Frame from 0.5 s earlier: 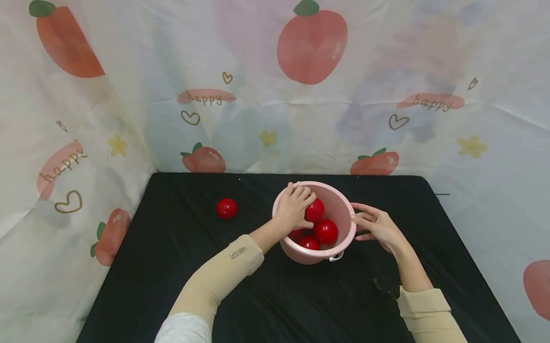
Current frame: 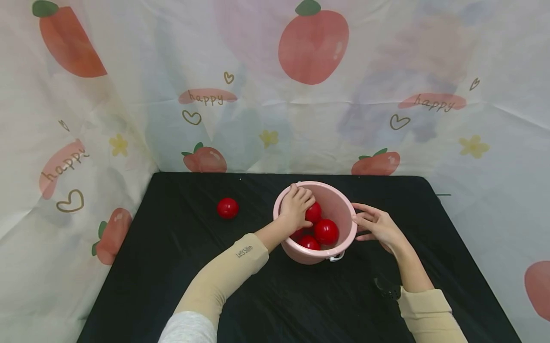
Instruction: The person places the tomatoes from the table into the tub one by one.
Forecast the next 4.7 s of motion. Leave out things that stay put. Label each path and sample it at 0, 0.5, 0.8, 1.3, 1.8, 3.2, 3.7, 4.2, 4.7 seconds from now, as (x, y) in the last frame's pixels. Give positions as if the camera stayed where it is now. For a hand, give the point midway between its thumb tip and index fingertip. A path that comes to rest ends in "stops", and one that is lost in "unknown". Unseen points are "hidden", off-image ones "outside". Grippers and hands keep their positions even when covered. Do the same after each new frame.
red tomato: (228, 209) (228, 209) (228, 209) (228, 208) (229, 207) (241, 190) (275, 183) (304, 210) hidden
left hand: (323, 210) (321, 204) (303, 182) (250, 183) (241, 202) (252, 190) (285, 183) (313, 209) unknown

